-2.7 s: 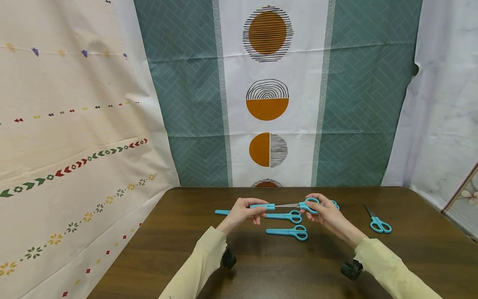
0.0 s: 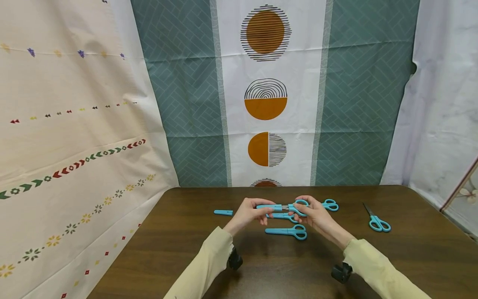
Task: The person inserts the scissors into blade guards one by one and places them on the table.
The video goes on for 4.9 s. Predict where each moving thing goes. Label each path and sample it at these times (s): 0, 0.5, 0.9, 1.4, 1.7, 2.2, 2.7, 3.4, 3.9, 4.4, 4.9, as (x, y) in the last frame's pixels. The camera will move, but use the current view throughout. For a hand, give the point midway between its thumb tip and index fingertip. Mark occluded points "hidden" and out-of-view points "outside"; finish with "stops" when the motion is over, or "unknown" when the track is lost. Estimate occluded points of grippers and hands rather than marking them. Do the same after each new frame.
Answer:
light blue scissors: (291, 207) (290, 208) (289, 208) (288, 208) (288, 209) (287, 209) (287, 210) (288, 212) (291, 218) (293, 228) (295, 241)
light blue blade guard: (270, 207) (272, 207) (272, 208) (272, 207) (271, 208) (270, 208) (270, 209) (272, 211) (276, 217) (278, 228) (280, 241)
left hand: (272, 208) (275, 209) (276, 210) (276, 209) (275, 209) (274, 210) (274, 210) (276, 213) (278, 220) (278, 231) (280, 243)
right hand: (294, 202) (291, 204) (290, 204) (288, 208) (288, 209) (287, 209) (291, 211) (293, 214) (296, 221) (298, 231) (300, 242)

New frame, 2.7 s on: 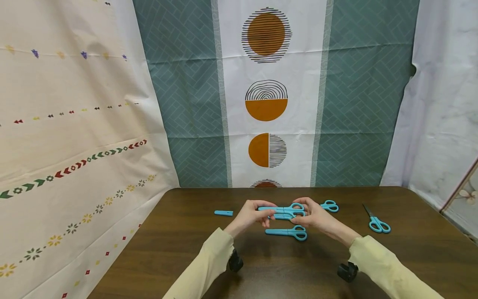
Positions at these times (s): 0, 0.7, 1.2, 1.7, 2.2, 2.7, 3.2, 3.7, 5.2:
light blue scissors: (288, 210) (288, 212) (291, 219) (293, 229) (295, 241) (295, 248) stops
light blue blade guard: (270, 209) (272, 211) (276, 218) (278, 229) (280, 241) (281, 247) (280, 249) stops
left hand: (274, 211) (276, 214) (278, 220) (279, 231) (280, 243) (281, 249) (280, 251) (280, 253) (275, 245)
right hand: (291, 211) (293, 215) (297, 222) (299, 232) (300, 243) (301, 250) (299, 252) (299, 254) (302, 244)

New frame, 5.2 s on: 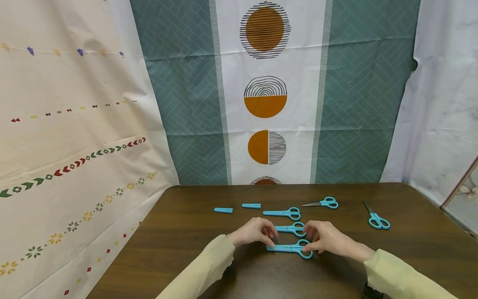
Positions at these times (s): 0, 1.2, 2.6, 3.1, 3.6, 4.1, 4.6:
left hand: (274, 242) (255, 218) (228, 204) (224, 205) (224, 207) (224, 210) (224, 212)
right hand: (301, 242) (311, 211) (329, 201) (329, 200) unknown

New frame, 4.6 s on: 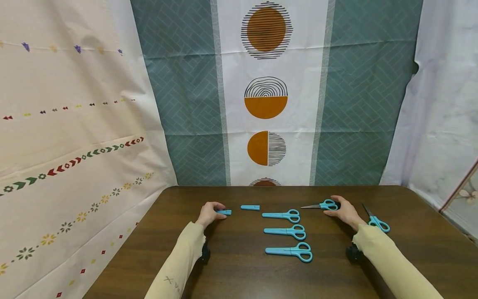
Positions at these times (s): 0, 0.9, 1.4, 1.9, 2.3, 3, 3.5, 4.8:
light blue scissors: (321, 205) (324, 205) (326, 204) (328, 203) (333, 200) (327, 198) (323, 200) (310, 202)
light blue blade guard: (223, 212) (222, 211) (223, 209) (228, 207) (231, 205) (236, 204) (240, 205) (249, 207)
left hand: (223, 213) (223, 211) (224, 209) (229, 209) (233, 206) (239, 206) (243, 206) (252, 209)
right hand: (327, 205) (330, 208) (330, 206) (331, 204) (334, 202) (328, 199) (324, 200) (310, 204)

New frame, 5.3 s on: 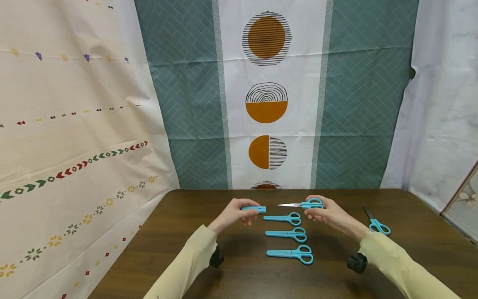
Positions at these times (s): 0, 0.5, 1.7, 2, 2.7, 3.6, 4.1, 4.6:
light blue scissors: (304, 204) (298, 205) (294, 206) (291, 206) (288, 207) stops
light blue blade guard: (254, 208) (256, 207) (259, 207) (259, 207) (261, 207) (264, 208) stops
left hand: (257, 211) (259, 209) (262, 209) (262, 209) (265, 209) (268, 210) stops
right hand: (305, 207) (300, 207) (294, 207) (293, 207) (289, 209) stops

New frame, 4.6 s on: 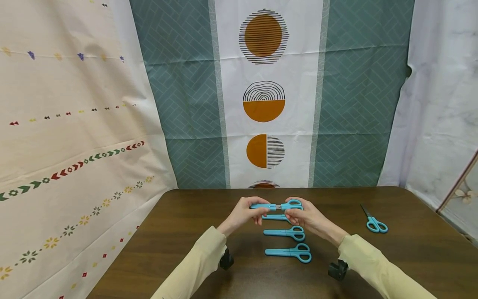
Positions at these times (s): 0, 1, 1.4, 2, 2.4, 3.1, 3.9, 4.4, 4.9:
light blue scissors: (283, 206) (281, 209) (279, 210) (274, 208) (270, 209) (264, 212) (253, 217) (250, 219) (247, 221)
light blue blade guard: (264, 207) (265, 210) (263, 211) (258, 209) (255, 210) (249, 212) (240, 218) (237, 218) (234, 221)
left hand: (268, 209) (269, 212) (268, 212) (263, 211) (259, 212) (253, 214) (243, 220) (238, 220) (234, 223)
right hand: (284, 208) (282, 209) (282, 206) (279, 208) (274, 210) (270, 212) (260, 219) (257, 222) (254, 224)

